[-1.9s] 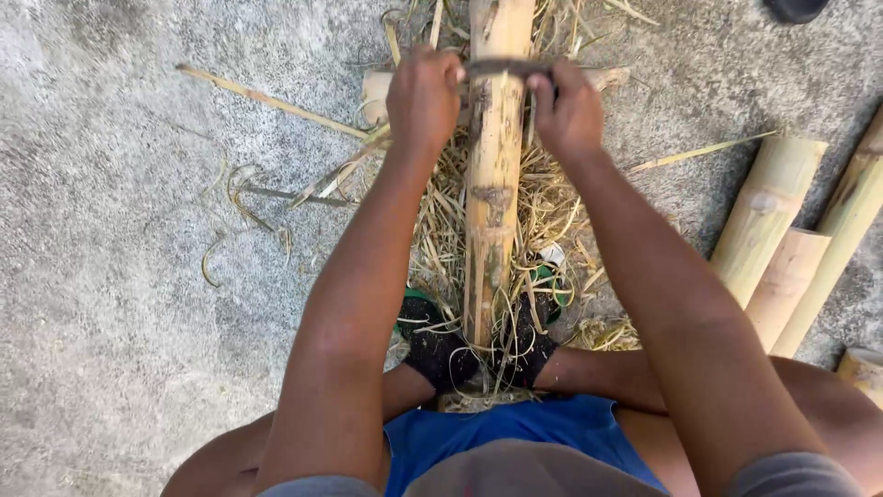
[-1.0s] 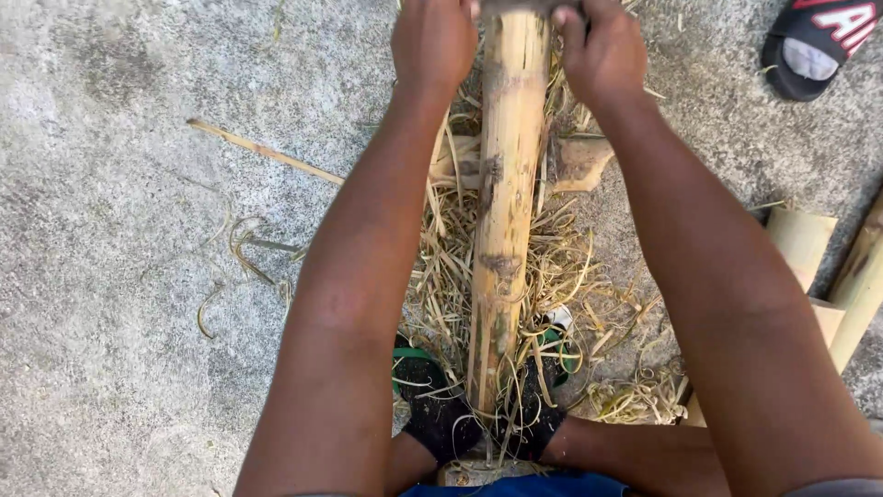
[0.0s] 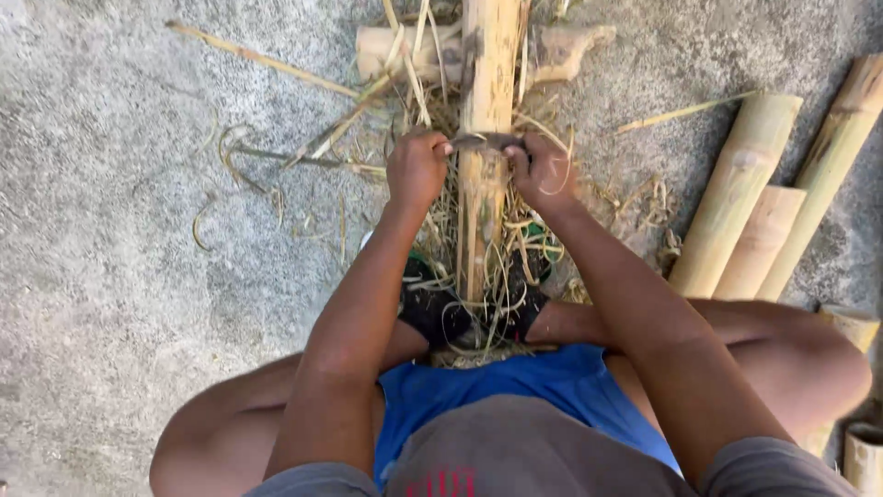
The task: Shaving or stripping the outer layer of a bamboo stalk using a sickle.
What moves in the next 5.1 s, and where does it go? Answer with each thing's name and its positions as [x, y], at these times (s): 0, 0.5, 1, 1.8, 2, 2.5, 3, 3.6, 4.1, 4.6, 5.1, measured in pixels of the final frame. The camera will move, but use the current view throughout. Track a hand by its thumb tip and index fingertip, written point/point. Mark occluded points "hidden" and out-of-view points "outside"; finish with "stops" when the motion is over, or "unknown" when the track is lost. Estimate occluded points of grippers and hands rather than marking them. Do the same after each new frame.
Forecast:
curved sickle: [491, 141] [501, 113] [502, 148] [504, 182] [504, 236] [503, 154] [504, 206] [505, 218] [503, 160] [502, 164] [507, 170]
left hand: [446, 141]/[446, 140] [448, 129]/[453, 131] [460, 142]/[459, 144] [466, 178]/[466, 179] [468, 234]/[467, 238] [467, 149]/[462, 154] [470, 208]/[467, 216] [466, 219]/[468, 220] [467, 159]/[463, 165] [463, 164]/[460, 170] [471, 176]/[468, 177]
right hand: [512, 139]/[515, 134] [521, 124]/[530, 134] [521, 152]/[529, 157] [525, 190]/[527, 198] [524, 235]/[535, 238] [524, 160]/[537, 166] [527, 215]/[535, 224] [528, 218]/[538, 227] [522, 168]/[530, 171] [523, 166]/[528, 176] [524, 180]/[529, 182]

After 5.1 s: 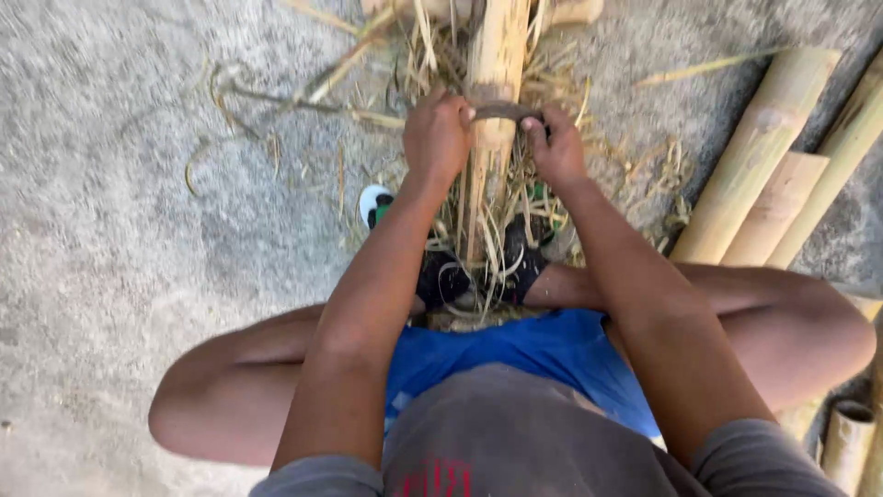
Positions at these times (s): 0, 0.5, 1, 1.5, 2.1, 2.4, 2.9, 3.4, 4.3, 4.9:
curved sickle: [508, 110] [503, 98] [505, 142] [510, 82] [512, 106] [512, 153] [511, 77] [519, 110] [511, 180] [505, 151]
left hand: [469, 117]/[465, 118] [462, 104]/[457, 110] [461, 153]/[462, 152] [469, 75]/[461, 82] [472, 85]/[472, 91] [468, 143]/[466, 157] [472, 71]/[464, 81] [479, 103]/[476, 107] [474, 182]/[473, 188] [487, 219]/[480, 218]
right hand: [526, 123]/[530, 125] [522, 106]/[528, 111] [524, 146]/[535, 152] [528, 92]/[543, 101] [526, 122]/[529, 142] [531, 158]/[531, 164] [531, 89]/[543, 98] [537, 124]/[546, 140] [530, 184]/[541, 182] [532, 157]/[543, 155]

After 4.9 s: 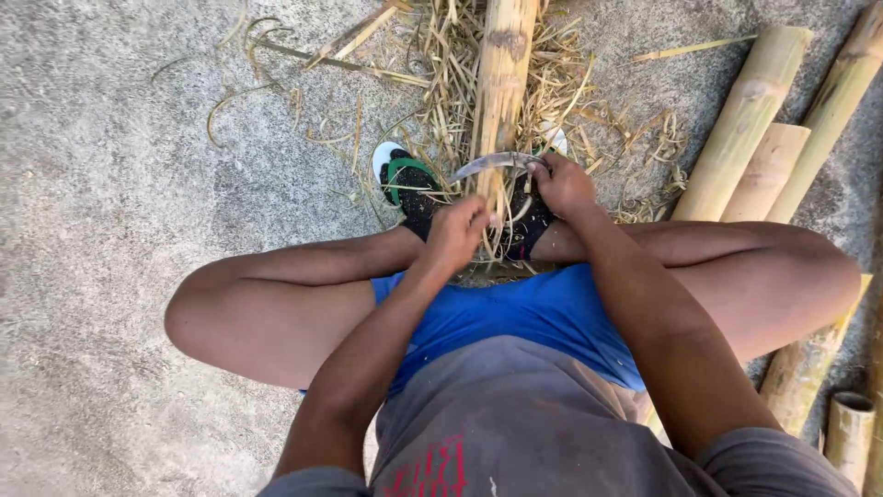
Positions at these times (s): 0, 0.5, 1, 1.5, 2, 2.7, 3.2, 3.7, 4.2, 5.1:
curved sickle: [505, 160] [510, 167] [506, 154] [539, 94] [625, 58] outside [551, 58] [679, 115] [817, 106] outside
long partly shaved bamboo stalk: [505, 48] [505, 48] [505, 48] [505, 48] [506, 3] [493, 19] outside outside outside outside
thin bamboo strip: [486, 207] [438, 221] [487, 243] hidden hidden outside stops
left hand: [488, 215]/[481, 214] [457, 237]/[453, 232] [460, 274]/[457, 283] [365, 50]/[275, 16] [532, 62]/[469, 45] [517, 98]/[481, 86] [497, 93]/[449, 74] outside outside outside
right hand: [530, 166]/[539, 166] [531, 173]/[542, 176] [533, 159]/[544, 163] [555, 125]/[559, 135] [621, 100]/[601, 112] outside [573, 95]/[569, 113] [680, 156]/[657, 170] [777, 192]/[746, 187] outside

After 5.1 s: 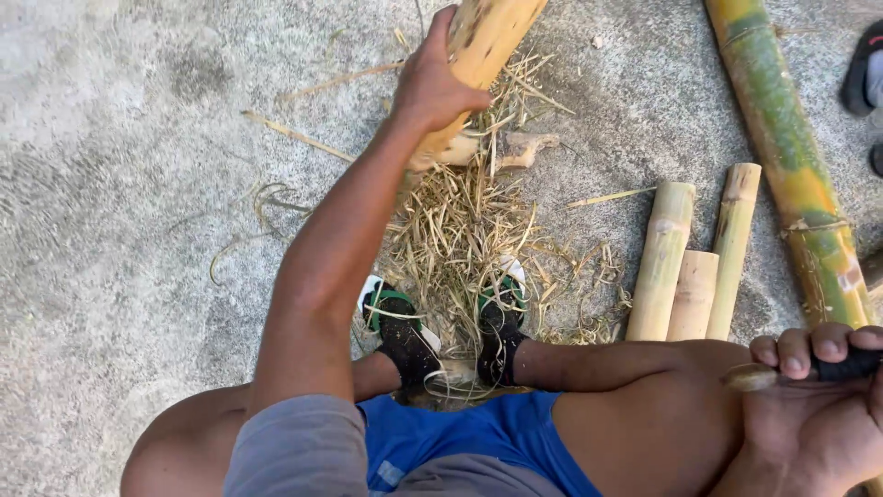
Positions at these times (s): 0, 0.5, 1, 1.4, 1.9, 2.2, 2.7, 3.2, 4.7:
curved sickle: [828, 366] [788, 348] [752, 333] [727, 321] [714, 293] [657, 187] [639, 190] [634, 189] [465, 121]
long partly shaved bamboo stalk: [466, 62] [427, 182] [388, 227] [396, 222] [405, 217] [415, 269] stops
left hand: [485, 107]/[448, 11] [406, 234]/[386, 177] [385, 295]/[349, 258] [404, 282]/[362, 250] [409, 234]/[385, 220] [343, 236]/[316, 194] outside/[396, 464] outside/[397, 463] [441, 111]/[439, 110]

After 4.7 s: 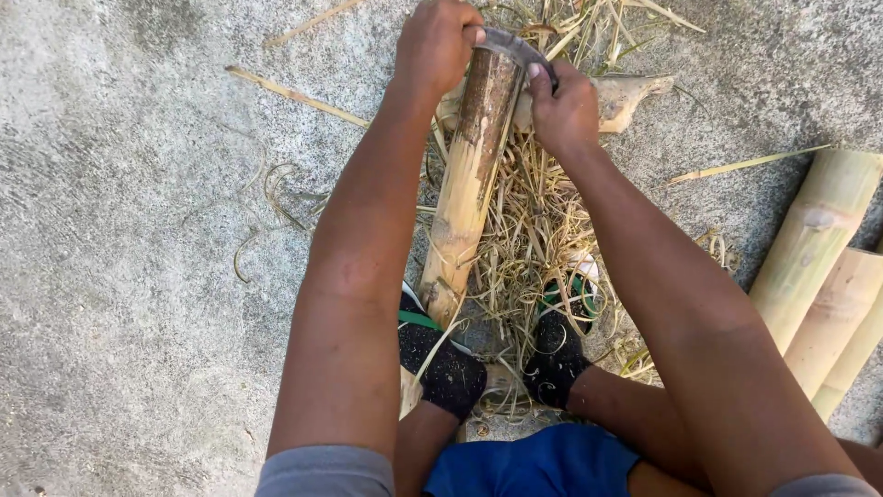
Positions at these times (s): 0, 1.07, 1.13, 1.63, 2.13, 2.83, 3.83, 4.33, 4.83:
curved sickle: [516, 48] [486, 201] [474, 233] [510, 90] [549, 85] [469, 186] [505, 77] [450, 249] [495, 68]
left hand: [481, 32]/[477, 31] [443, 192]/[448, 198] [431, 226]/[438, 228] [462, 76]/[463, 85] [453, 66]/[447, 76] [436, 177]/[434, 183] [457, 65]/[453, 73] [413, 250]/[413, 255] [453, 54]/[446, 60]
right hand: [534, 67]/[533, 90] [504, 216]/[508, 224] [492, 247]/[497, 255] [534, 104]/[537, 121] [539, 76]/[547, 88] [493, 201]/[494, 208] [525, 95]/[531, 114] [475, 266]/[471, 268] [517, 82]/[523, 104]

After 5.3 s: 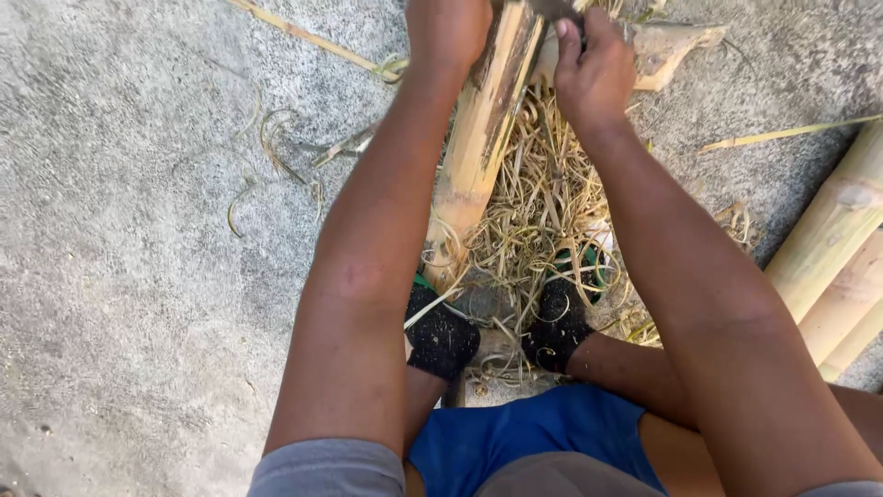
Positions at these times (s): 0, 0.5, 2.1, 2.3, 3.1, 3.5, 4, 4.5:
curved sickle: [555, 8] [470, 228] [466, 220] [502, 98] [521, 33] [460, 220] outside [519, 37]
left hand: outside/[469, 3] [430, 221]/[430, 226] [427, 214]/[425, 215] [457, 86]/[455, 96] [469, 8]/[460, 20] [425, 212]/[421, 214] outside unknown
right hand: [566, 20]/[572, 31] [497, 236]/[498, 236] [491, 223]/[495, 227] [530, 112]/[526, 121] [545, 49]/[544, 66] [483, 227]/[488, 230] [546, 4]/[552, 24] [540, 61]/[539, 73]

